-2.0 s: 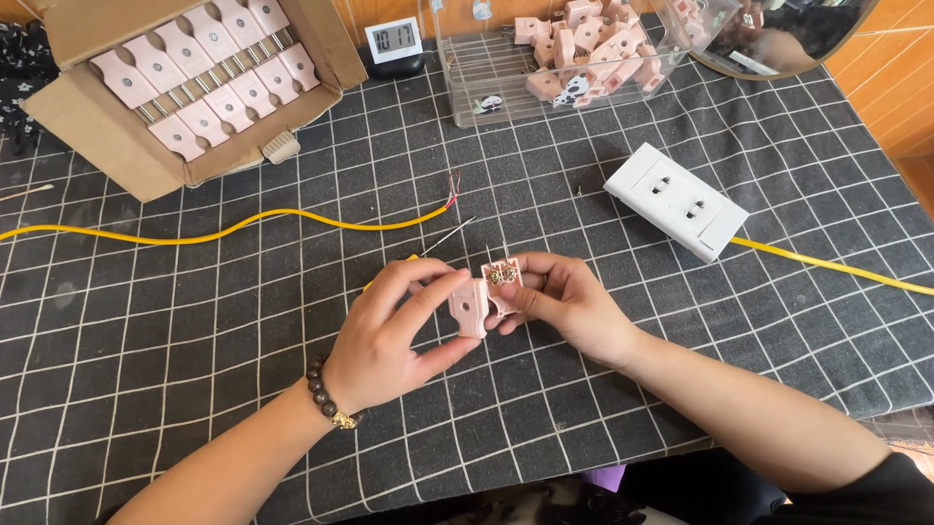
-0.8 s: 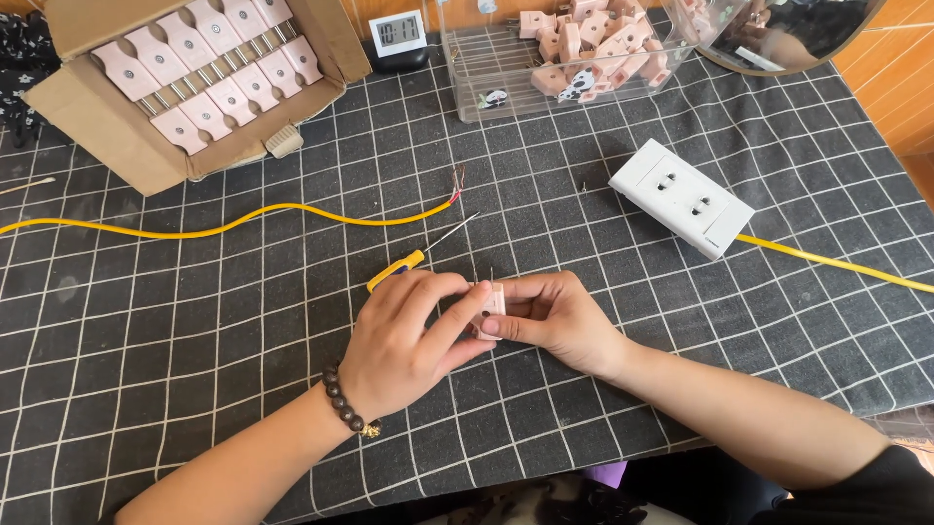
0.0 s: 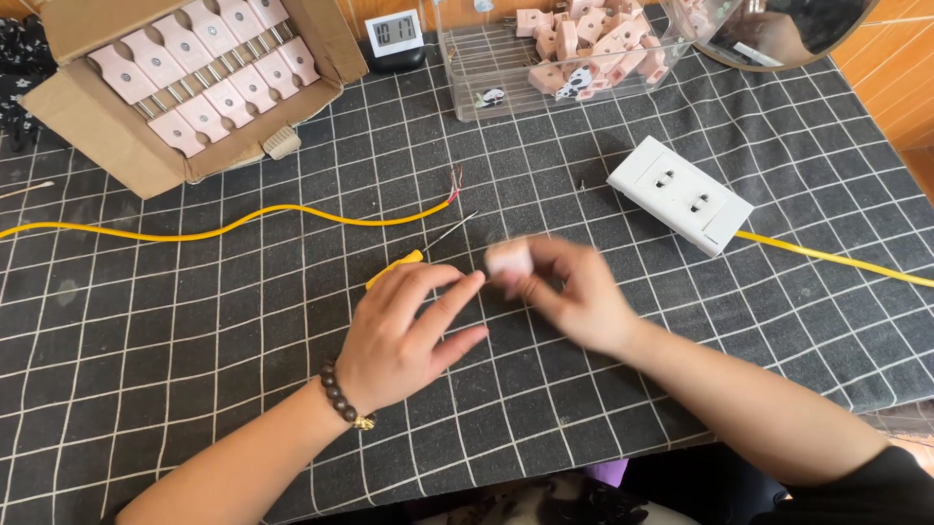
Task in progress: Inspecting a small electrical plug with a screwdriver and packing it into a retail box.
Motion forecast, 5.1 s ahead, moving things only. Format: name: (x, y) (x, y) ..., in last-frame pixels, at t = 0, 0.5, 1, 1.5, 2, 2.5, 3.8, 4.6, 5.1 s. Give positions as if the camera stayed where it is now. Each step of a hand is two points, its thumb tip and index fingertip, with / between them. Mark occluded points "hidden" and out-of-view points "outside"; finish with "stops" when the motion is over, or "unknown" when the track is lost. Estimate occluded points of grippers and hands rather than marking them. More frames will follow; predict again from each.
pink two-prong plug: (508, 261) (531, 229) (519, 255) (515, 256) (485, 279) (475, 289) (462, 298) stops
left hand: (481, 324)/(484, 278) (457, 298)/(468, 282) (464, 314)/(482, 281) (457, 319)/(476, 319) (460, 307)/(473, 304) (466, 309)/(476, 307) (462, 306)/(436, 229) (459, 300)/(446, 243) (460, 302)/(447, 245)
right hand: (502, 274)/(494, 254) (525, 250)/(532, 199) (517, 256)/(493, 259) (508, 255)/(498, 246) (480, 304)/(471, 274) (475, 321)/(469, 289) (486, 330)/(479, 290) (506, 315)/(497, 311) (528, 310)/(520, 306)

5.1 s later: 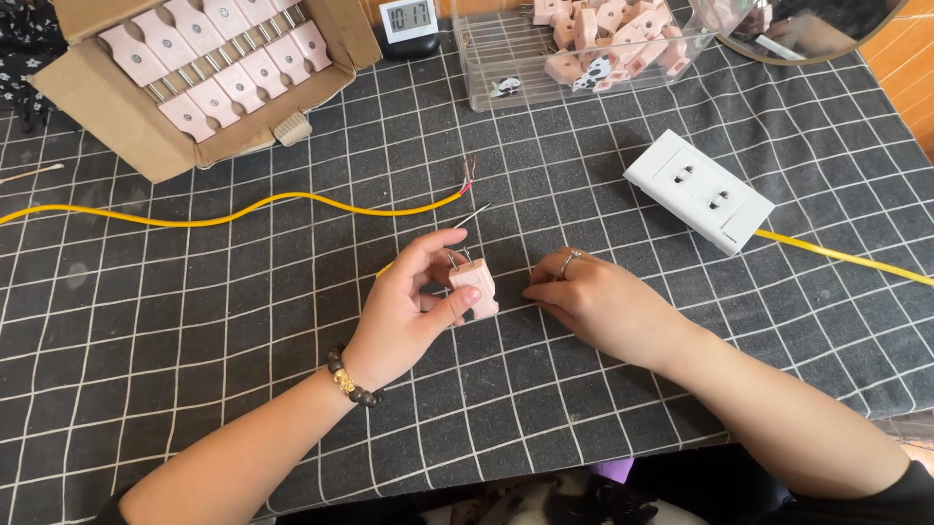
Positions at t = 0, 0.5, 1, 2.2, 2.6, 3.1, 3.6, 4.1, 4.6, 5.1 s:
pink two-prong plug: (474, 289) (474, 289) (478, 291) (496, 320) (497, 325) (490, 309) (499, 286) (544, 229) (555, 214) (554, 214)
yellow-handled screwdriver: (460, 225) (460, 225) (460, 225) (460, 225) (460, 225) (460, 225) (460, 225) (440, 249) (458, 268) (459, 274)
left hand: (474, 294)/(461, 235) (475, 297)/(463, 236) (477, 299)/(466, 237) (493, 333)/(489, 254) (495, 338)/(495, 260) (487, 318)/(480, 244) (471, 291)/(467, 233) (417, 246)/(428, 217) (447, 285)/(454, 257) (448, 285)/(458, 268)
right hand: (541, 303)/(534, 300) (543, 293)/(543, 291) (537, 295)/(545, 293) (505, 302)/(495, 308) (498, 308)/(491, 313) (508, 305)/(487, 308) (503, 316)/(499, 291) (538, 242)/(540, 228) (544, 228)/(548, 213) (541, 231)/(548, 215)

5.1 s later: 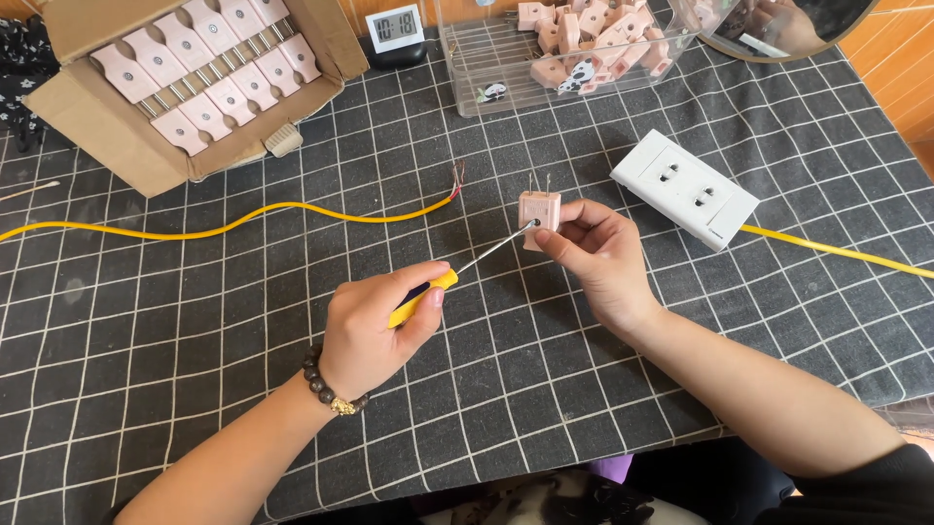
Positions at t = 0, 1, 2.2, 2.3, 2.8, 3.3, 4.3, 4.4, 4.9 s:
pink two-prong plug: (539, 217) (530, 220) (523, 226) (523, 226) (526, 224) (537, 222) (534, 223) (535, 219) (521, 244)
yellow-handled screwdriver: (447, 279) (449, 260) (442, 271) (443, 270) (448, 265) (442, 263) (442, 273) (439, 266) (429, 259)
left hand: (436, 290)/(445, 273) (440, 283)/(451, 260) (436, 283)/(443, 260) (439, 284)/(448, 263) (441, 281)/(456, 267) (421, 256)/(443, 255) (443, 283)/(452, 258) (442, 276)/(447, 252) (450, 271)/(455, 237)
right hand: (526, 235)/(533, 218) (525, 245)/(541, 225) (520, 250)/(533, 232) (520, 249)/(533, 232) (521, 247)/(535, 230) (523, 243)/(537, 218) (526, 239)/(540, 221) (528, 231)/(541, 214) (517, 263)/(528, 234)

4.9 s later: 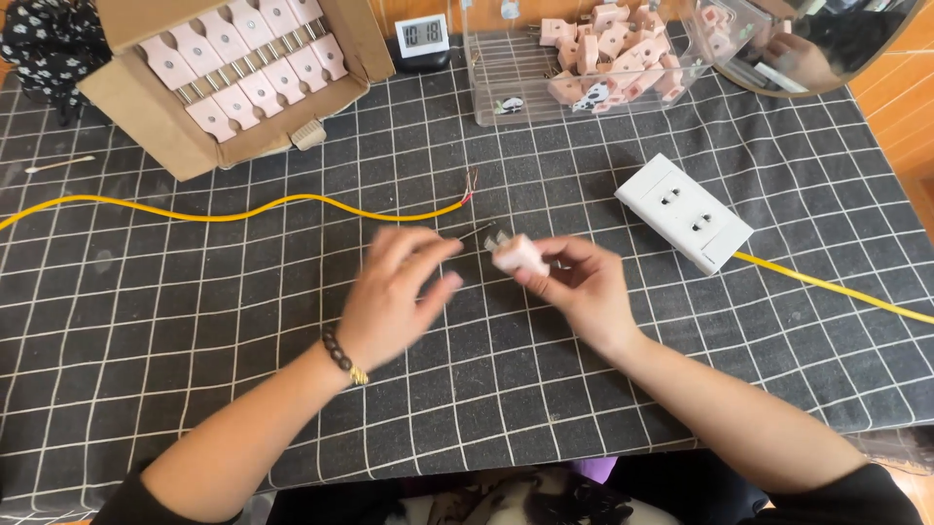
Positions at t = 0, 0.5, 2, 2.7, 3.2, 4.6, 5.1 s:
pink two-prong plug: (520, 257) (415, 186) hidden hidden hidden hidden hidden
blue cardboard retail box of plugs: (241, 73) (241, 73) (252, 70) (387, 217) (476, 253) (480, 255) (477, 235)
left hand: (452, 277)/(459, 246) (401, 194)/(403, 176) outside (343, 156)/(359, 116) (449, 194)/(487, 163) (361, 239)/(359, 170) (331, 240)/(353, 167)
right hand: (514, 274)/(527, 248) (502, 305)/(501, 277) (499, 308)/(494, 305) (580, 216)/(547, 184) (634, 266)/(552, 159) (576, 235)/(584, 145) (572, 206)/(579, 134)

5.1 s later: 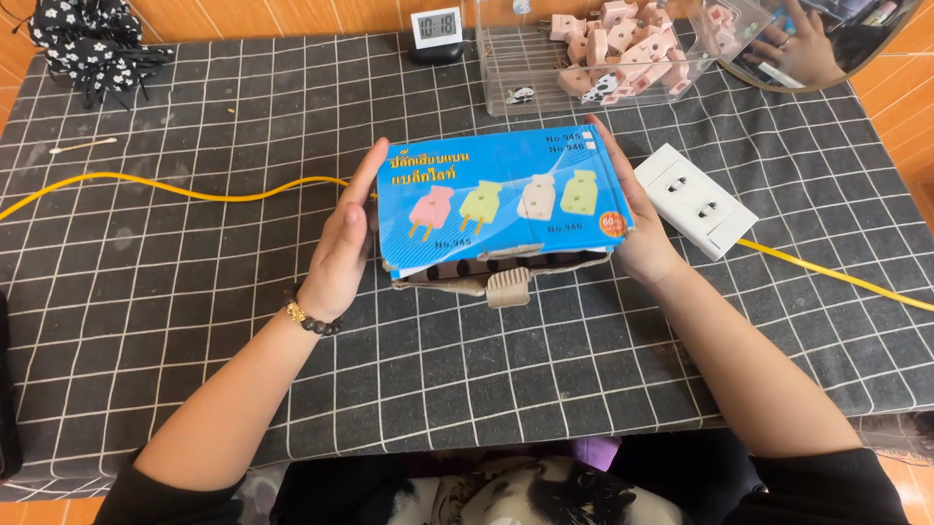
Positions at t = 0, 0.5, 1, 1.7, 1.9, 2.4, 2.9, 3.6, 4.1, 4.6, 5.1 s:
blue cardboard retail box of plugs: (501, 209) (496, 209) (494, 205) (493, 204) (496, 204) (494, 202) (496, 195) stops
left hand: (361, 211)/(381, 144) (392, 224)/(404, 167) (411, 260)/(402, 232) (417, 250)/(418, 246) (419, 245)/(421, 245) (421, 255)/(423, 248) (417, 252)/(429, 242) (435, 265)/(441, 241) stops
right hand: (589, 188)/(596, 119) (599, 205)/(590, 125) (588, 201)/(607, 204) (600, 185)/(610, 236) (602, 186)/(621, 204) (543, 251)/(544, 247) (533, 257)/(537, 240) (517, 248)/(522, 236) (516, 231)/(525, 225) (521, 259)/(520, 251) (519, 234)/(521, 229)

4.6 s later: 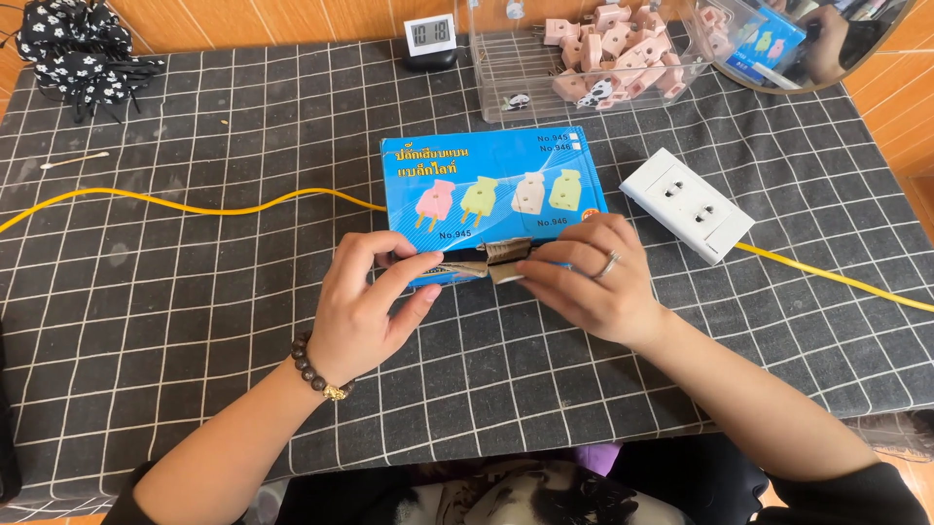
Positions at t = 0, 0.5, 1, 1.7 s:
blue cardboard retail box of plugs: (495, 204) (494, 204) (496, 196) (517, 278)
left hand: (434, 280)/(440, 257) (433, 281)/(439, 258) (424, 259)/(383, 179) (432, 369)/(426, 293)
right hand: (521, 274)/(520, 267) (519, 249)/(521, 244) (537, 259)/(609, 149) (574, 355)/(604, 244)

